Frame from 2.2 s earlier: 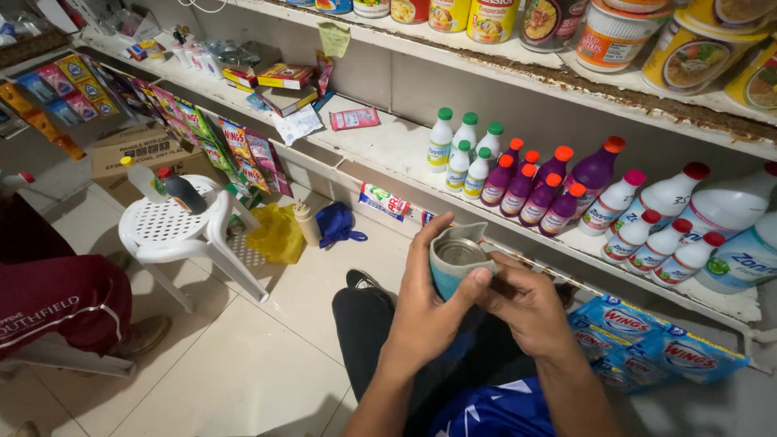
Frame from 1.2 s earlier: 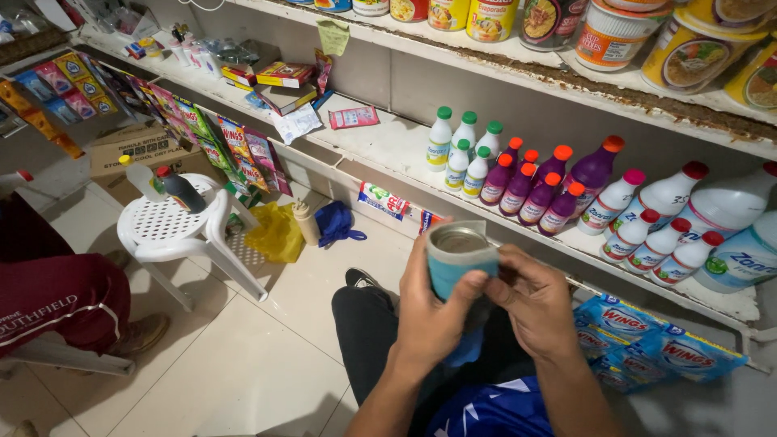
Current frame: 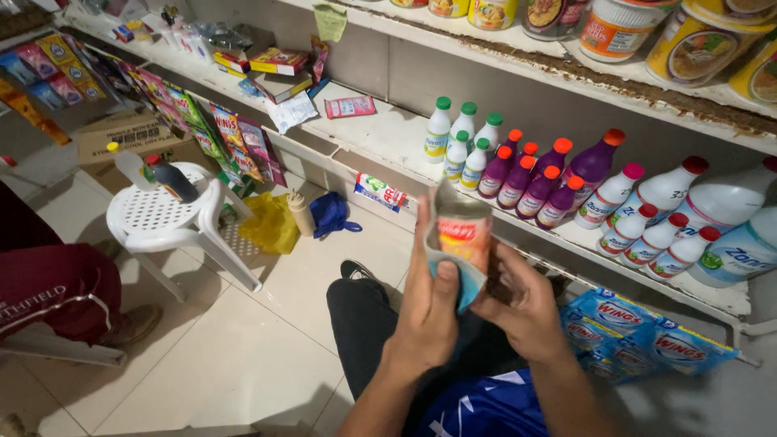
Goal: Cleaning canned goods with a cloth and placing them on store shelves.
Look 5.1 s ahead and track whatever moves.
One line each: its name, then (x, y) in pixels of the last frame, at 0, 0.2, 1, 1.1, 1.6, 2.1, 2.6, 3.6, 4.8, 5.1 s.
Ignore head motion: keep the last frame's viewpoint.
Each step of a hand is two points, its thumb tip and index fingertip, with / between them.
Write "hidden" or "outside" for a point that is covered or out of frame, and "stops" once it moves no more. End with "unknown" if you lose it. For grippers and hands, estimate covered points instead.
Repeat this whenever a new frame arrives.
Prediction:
orange Holiday beef loaf can: (463, 243) (461, 242) (482, 244) (493, 235) (477, 245) (476, 246) (481, 238) (465, 249) (477, 240) (479, 240)
blue and grey cloth: (459, 278) (462, 279) (463, 274) (466, 271) (457, 266) (454, 268) (457, 263) (443, 263) (448, 262) (452, 262)
left hand: (445, 265)/(429, 202) (440, 262)/(424, 199) (439, 261)/(454, 211) (447, 263)/(463, 213) (437, 258)/(447, 204) (430, 257)/(444, 204) (437, 257)/(451, 204) (420, 253)/(434, 204) (428, 251)/(452, 212) (432, 251)/(461, 220)
right hand: (470, 306)/(479, 240) (473, 312)/(476, 242) (491, 300)/(493, 246) (502, 285)/(500, 243) (487, 297)/(492, 236) (486, 296)/(487, 239) (485, 286)/(487, 235) (472, 301)/(473, 244) (483, 291)/(486, 231) (484, 288)/(487, 229)

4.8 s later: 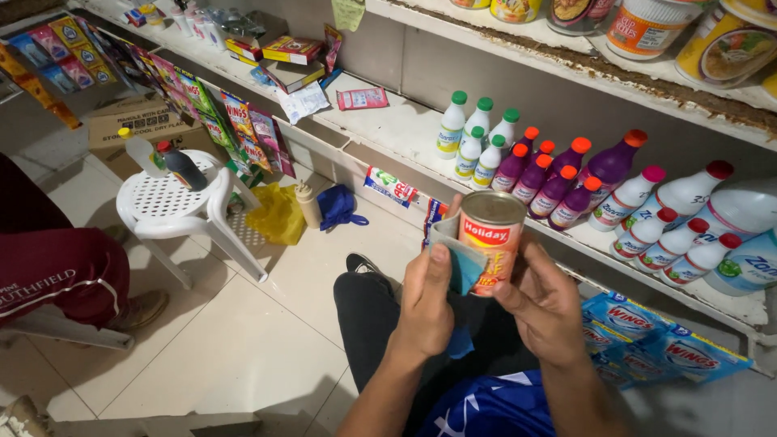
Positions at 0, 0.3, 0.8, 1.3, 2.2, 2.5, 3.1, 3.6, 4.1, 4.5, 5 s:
orange Holiday beef loaf can: (490, 240) (493, 240) (493, 240) (493, 240) (493, 239) (492, 239) (485, 236) (504, 225) (474, 233) (401, 227) (299, 294)
blue and grey cloth: (461, 262) (465, 262) (465, 262) (466, 262) (468, 261) (467, 260) (463, 258) (479, 254) (455, 253) (384, 256) (276, 329)
left hand: (442, 250)/(466, 211) (446, 250)/(476, 219) (446, 248)/(474, 211) (447, 246)/(476, 212) (451, 245)/(473, 209) (449, 245)/(473, 210) (443, 246)/(464, 205) (465, 252)/(479, 212) (434, 248)/(442, 198) (359, 251)/(359, 194) (242, 350)/(242, 280)
right hand: (494, 292)/(499, 230) (496, 289)/(500, 229) (495, 286)/(496, 231) (495, 287)/(496, 232) (498, 287)/(498, 231) (496, 287)/(496, 231) (486, 287)/(501, 227) (498, 274)/(536, 220) (469, 289)/(492, 227) (413, 284)/(417, 233) (320, 345)/(306, 288)

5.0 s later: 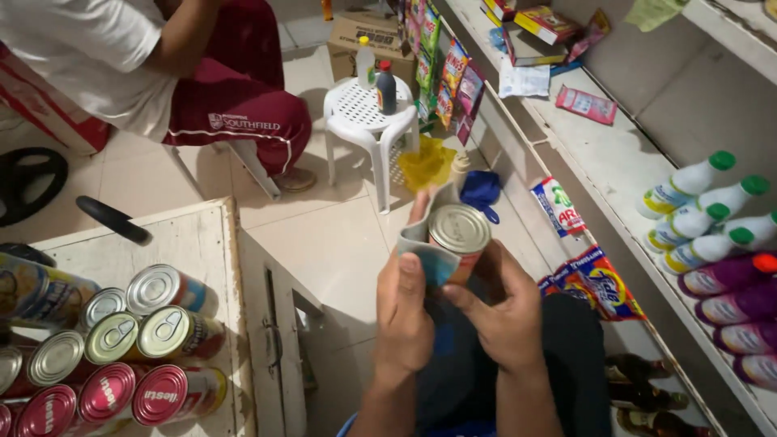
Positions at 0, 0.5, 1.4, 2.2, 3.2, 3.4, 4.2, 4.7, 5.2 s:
orange Holiday beef loaf can: (458, 243) (489, 230) (482, 211) (524, 235) (542, 271) (547, 266) (554, 254) (556, 255) (556, 246)
blue and grey cloth: (433, 259) (469, 229) (458, 202) (500, 228) (513, 261) (519, 263) (534, 256) (541, 266) (535, 255)
left hand: (409, 257)/(426, 203) (453, 213)/(469, 181) (442, 187)/(467, 165) (491, 211)/(515, 179) (503, 226)/(553, 196) (505, 228)/(545, 205) (547, 255)/(542, 210) (550, 260)/(556, 209) (560, 262)/(555, 210)
right hand: (442, 294)/(457, 242) (476, 275)/(492, 228) (472, 256)/(489, 217) (500, 280)/(533, 234) (519, 318)/(555, 258) (522, 313)/(562, 255) (527, 308)/(585, 245) (532, 312)/(587, 249) (539, 294)/(596, 239)

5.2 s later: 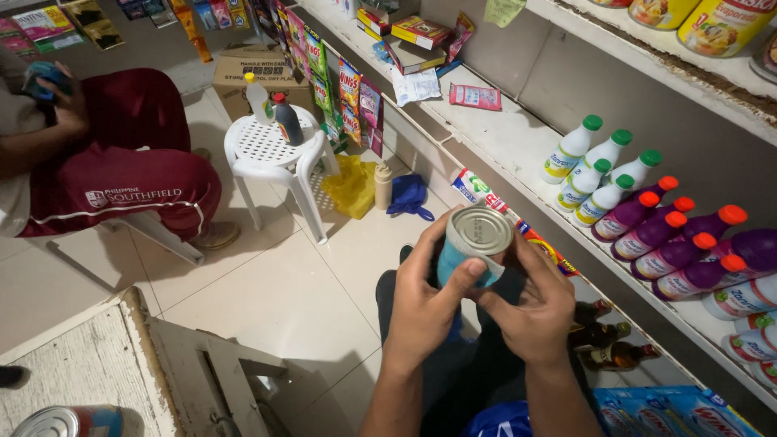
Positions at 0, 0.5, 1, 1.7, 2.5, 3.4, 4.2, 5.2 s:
orange Holiday beef loaf can: (476, 246) (466, 255) (467, 258) (479, 254) (465, 265) (465, 260) (488, 251) (471, 254)
blue and grey cloth: (459, 263) (450, 272) (450, 270) (451, 269) (449, 286) (451, 281) (468, 270) (447, 256)
left hand: (481, 265)/(464, 214) (479, 277)/(460, 220) (473, 274)/(464, 221) (477, 266)/(469, 214) (498, 292)/(467, 222) (472, 275)/(464, 215) (475, 269)/(468, 211) (469, 259)/(461, 203)
right hand: (476, 294)/(508, 228) (470, 310)/(494, 238) (471, 313)/(491, 240) (474, 304)/(504, 233) (457, 332)/(479, 245) (480, 296)/(484, 238) (487, 290)/(513, 230) (476, 290)/(496, 233)

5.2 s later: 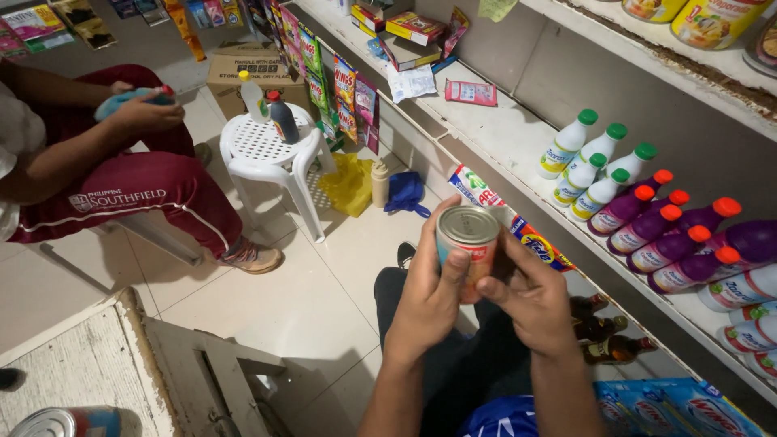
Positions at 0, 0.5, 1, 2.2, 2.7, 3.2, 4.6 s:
left hand: (465, 253)/(457, 197) (457, 252)/(459, 202) (470, 253)/(456, 196) (468, 254)/(460, 206) (464, 248)/(464, 203) (462, 251)/(472, 211) (459, 249)/(472, 213)

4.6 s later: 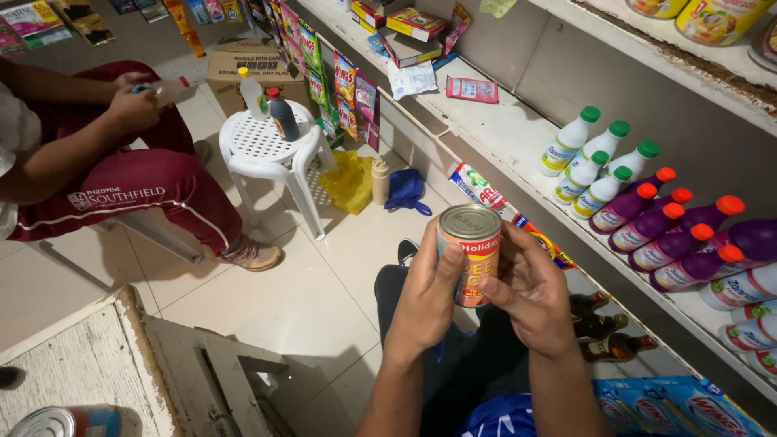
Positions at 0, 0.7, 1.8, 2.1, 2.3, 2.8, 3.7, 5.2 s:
orange Holiday beef loaf can: (470, 252) (471, 253) (464, 254) (462, 252) (460, 252) (454, 250) (453, 253) (464, 247)
blue and grey cloth: (441, 246) (443, 245) (436, 249) (435, 248) (434, 248) (427, 246) (448, 285) (454, 286)
left hand: (458, 248)/(471, 211) (459, 246)/(474, 211) (454, 250)/(467, 208) (453, 247)/(458, 200) (455, 248)/(456, 199) (447, 242)/(449, 194) (436, 238)/(445, 196) (453, 245)/(456, 195)
right hand: (481, 288)/(496, 223) (482, 287)/(497, 223) (469, 290)/(482, 231) (472, 287)/(487, 229) (475, 284)/(489, 229) (463, 282)/(479, 231) (466, 290)/(475, 239) (462, 288)/(484, 228)

